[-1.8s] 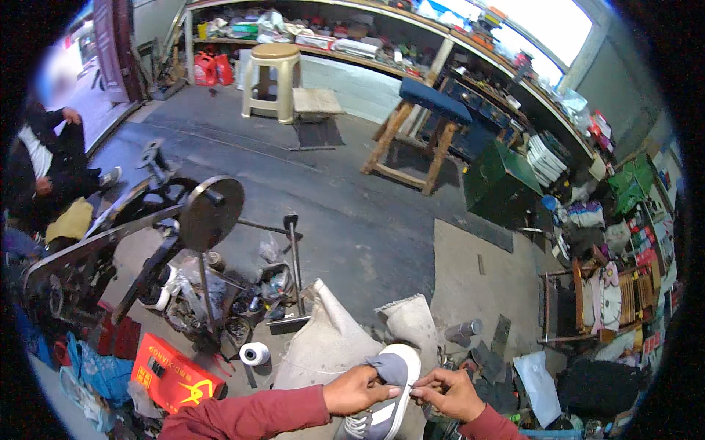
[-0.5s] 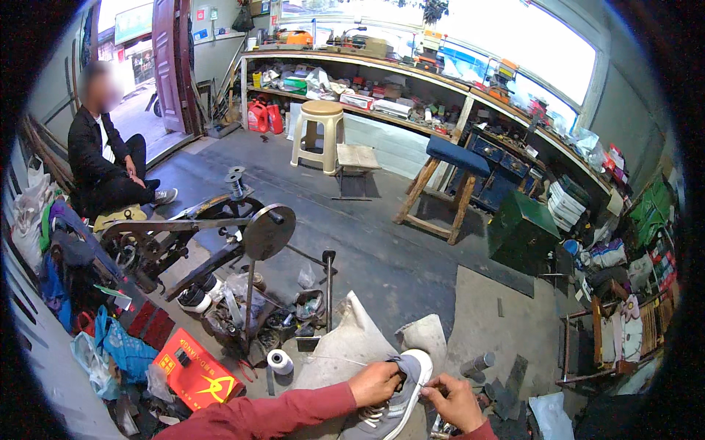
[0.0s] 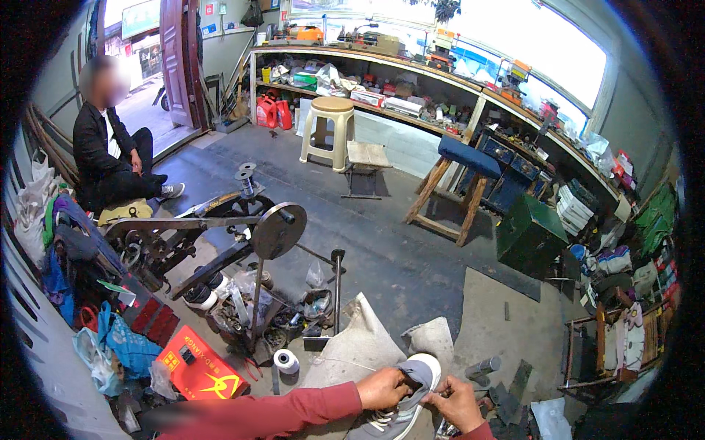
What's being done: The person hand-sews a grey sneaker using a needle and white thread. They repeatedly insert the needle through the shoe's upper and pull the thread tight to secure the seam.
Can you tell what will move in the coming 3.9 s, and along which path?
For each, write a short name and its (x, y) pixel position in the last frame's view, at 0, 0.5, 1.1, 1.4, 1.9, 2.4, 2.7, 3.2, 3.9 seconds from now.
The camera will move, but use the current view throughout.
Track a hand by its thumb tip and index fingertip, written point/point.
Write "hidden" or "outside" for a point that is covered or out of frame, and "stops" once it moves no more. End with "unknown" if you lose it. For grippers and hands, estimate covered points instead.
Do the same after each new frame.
metal sewing awl needle: (438, 393) (448, 398) (476, 399) (439, 404) (431, 395) (417, 399) (423, 397) (464, 394) (417, 409)
white thread: (350, 364) (352, 366) (444, 394) (423, 401) (381, 363) (415, 391) (417, 380) (431, 378) (380, 360)
left hand: (407, 392)/(407, 389) (410, 388)/(411, 386) (413, 386)/(403, 383) (404, 387)/(397, 378) (341, 331)/(344, 347) (405, 390)/(411, 384) (410, 374)/(408, 370) (408, 371)/(404, 369) (342, 312)/(352, 321)
right hand: (423, 398)/(439, 396) (431, 399)/(456, 406) (480, 395)/(465, 404) (411, 404)/(428, 403) (407, 397)/(428, 395) (420, 411)/(420, 396) (419, 404)/(422, 395) (461, 393)/(469, 383) (408, 405)/(411, 410)

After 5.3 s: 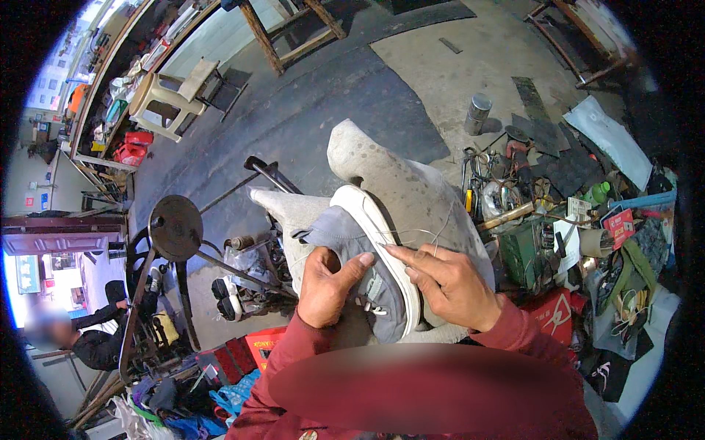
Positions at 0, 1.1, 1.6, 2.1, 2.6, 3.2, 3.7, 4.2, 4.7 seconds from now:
grey sneaker with white sole: (369, 262) (371, 255) (379, 255) (381, 249) (376, 255) (372, 271) (354, 291) (381, 262) (387, 245)
metal sewing awl needle: (390, 246) (402, 235) (411, 233) (415, 232) (411, 229) (422, 216) (418, 219) (419, 214) (442, 197)
left hand: (371, 256)/(364, 246) (389, 249)/(384, 218) (397, 244)/(395, 219) (396, 243)/(395, 209) (394, 242)/(396, 216) (369, 243)/(364, 231) (343, 251)/(348, 243) (382, 230)/(382, 227) (383, 231)/(386, 225)
right hand: (414, 272)/(392, 244) (415, 240)/(397, 232) (421, 241)/(406, 232) (413, 244)/(408, 233) (405, 240)/(410, 229) (419, 228)/(421, 221) (414, 231)/(416, 219) (413, 229)/(418, 216) (422, 225)/(453, 196)

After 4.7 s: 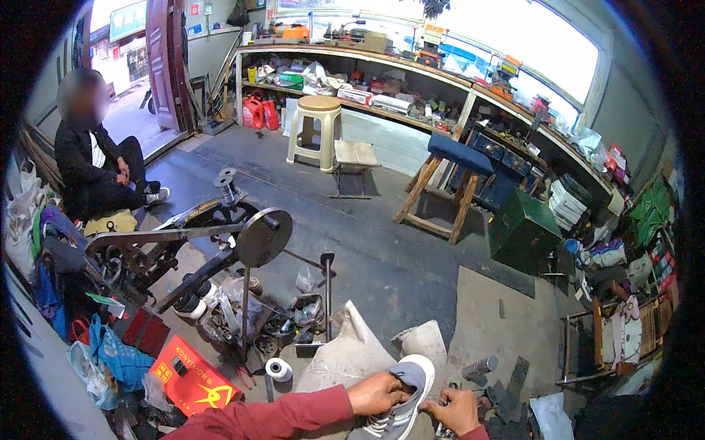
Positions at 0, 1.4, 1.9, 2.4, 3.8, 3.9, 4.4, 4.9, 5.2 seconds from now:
metal sewing awl needle: (441, 401) (424, 403) (413, 411) (507, 416) (437, 398) (443, 398) (411, 408) (413, 412) (418, 409)
white thread: hidden (347, 369) (388, 396) (430, 398) (340, 366) (436, 406) stops
left hand: (407, 397)/(404, 394) (340, 349)/(342, 362) (400, 398)/(407, 393) (402, 378)/(399, 376) (276, 316)/(270, 317) (298, 333)/(295, 321) (395, 405)/(385, 393) (397, 405)/(399, 391) (398, 408)/(402, 381)
right hand: (418, 408)/(444, 405) (400, 410)/(423, 405) (411, 423)/(412, 409) (511, 411)/(504, 410) (422, 403)/(431, 398) (439, 408)/(447, 392) (408, 429)/(415, 408) (408, 435)/(412, 410) (425, 419)/(416, 408)

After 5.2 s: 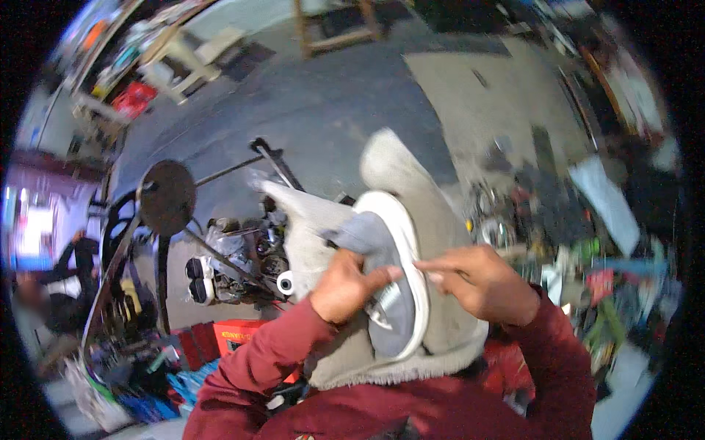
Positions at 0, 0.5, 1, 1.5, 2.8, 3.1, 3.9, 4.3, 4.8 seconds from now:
grey sneaker with white sole: (388, 275) (418, 232) (413, 220) (408, 273) (391, 276) (389, 272) (394, 268) (388, 269) (395, 272)
metal sewing awl needle: (423, 267) (432, 261) (440, 254) (448, 248) (438, 253) (440, 252) (492, 254) (441, 253) (433, 271)
white thread: (446, 252) (446, 252) (446, 252) (446, 252) (446, 252) (446, 252) (445, 257) (417, 251) (411, 264)
left hand: (399, 274)/(389, 232) (427, 260)/(424, 222) (422, 250)/(425, 233) (387, 245)/(391, 226) (403, 267)/(389, 273) (393, 266)/(382, 277) (380, 250)/(370, 266) (344, 266)/(320, 276) (374, 290)/(381, 274)
right hand: (439, 278)/(421, 266) (435, 257)/(431, 251) (431, 252)/(432, 246) (444, 255)/(443, 247) (421, 271)/(440, 252) (414, 271)/(451, 247) (489, 259)/(461, 261) (407, 279)/(433, 258) (415, 288)/(425, 266)

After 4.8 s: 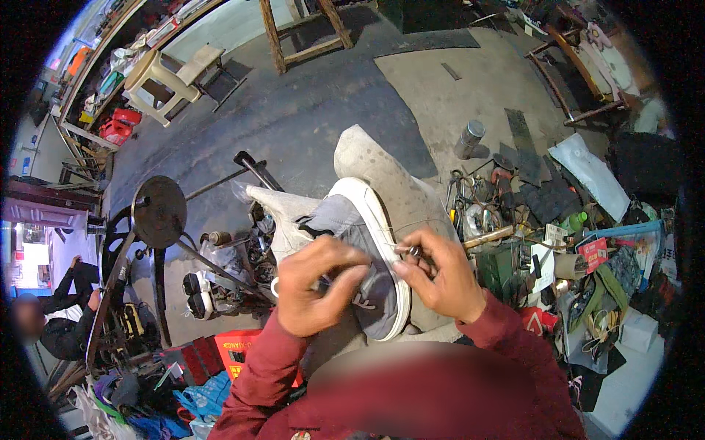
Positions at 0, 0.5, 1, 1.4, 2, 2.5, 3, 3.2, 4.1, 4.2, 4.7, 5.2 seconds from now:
grey sneaker with white sole: (371, 253) (371, 259) (370, 256) (363, 252) (362, 250) (366, 261) (367, 258) (367, 257) (390, 256) (389, 252) (388, 241) (383, 234)
metal sewing awl needle: (410, 250) (400, 246) (495, 208) (414, 236) (417, 248) (479, 234) (394, 259) (394, 261) (410, 252) (406, 248) (412, 240) hidden
white thread: (386, 244) (376, 236) (411, 228) (312, 247) (299, 263) (408, 244) (428, 247) (428, 247) (428, 247) (428, 247) (428, 247) hidden
left hand: (352, 271)/(357, 255) (355, 240)/(351, 236) (349, 232)/(350, 231) (234, 233)/(252, 233) (204, 254)/(216, 269) (283, 265)/(272, 247) (371, 266)/(367, 258) (371, 264)/(369, 257) (398, 267)/(388, 243) (397, 263)/(387, 237) (403, 250)/(391, 233) (363, 232)/(354, 226)
right hand: (394, 268)/(402, 247) (410, 253)/(403, 241) (481, 212)/(478, 190) (385, 262)/(410, 240) (393, 254)/(415, 254) (484, 250)/(480, 231) (415, 285)/(396, 256) (417, 289)/(395, 258) (422, 259)/(404, 248) (413, 252)/(404, 247) (407, 246)/(409, 237) (419, 230)/(422, 225)

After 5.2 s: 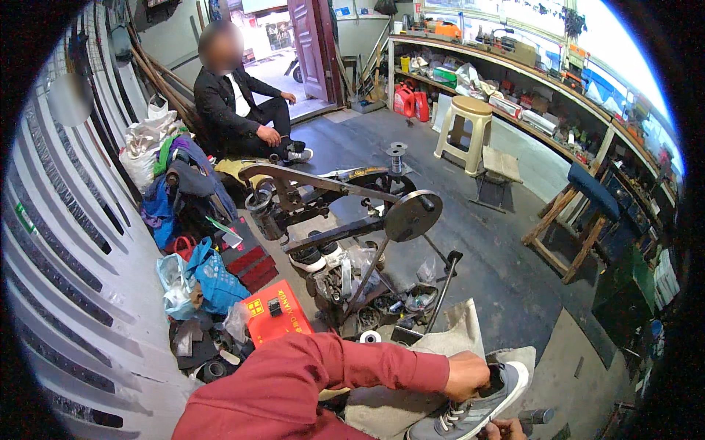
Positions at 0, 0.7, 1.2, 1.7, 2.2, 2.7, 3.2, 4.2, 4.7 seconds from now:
metal sewing awl needle: hidden hidden hidden outside outside (483, 424) (473, 429) (497, 424) (475, 426)
white thread: hidden hidden hidden hidden (492, 427) (466, 373) (479, 414) (489, 402) (459, 359)
left hand: (472, 394)/(473, 385) (502, 391)/(486, 392) (483, 413)/(479, 406) (480, 408)/(474, 402) (478, 397)/(458, 396) (461, 360)/(446, 352) (466, 412)/(479, 410) (486, 377)/(479, 384) (436, 274)/(431, 289)
right hand: (489, 426)/(491, 425) (489, 423)/(493, 420) (482, 420)/(491, 421) outside (506, 439)/outside (463, 418)/(484, 421) (467, 433)/(479, 422) (484, 423)/(504, 418) (464, 417)/(475, 425)

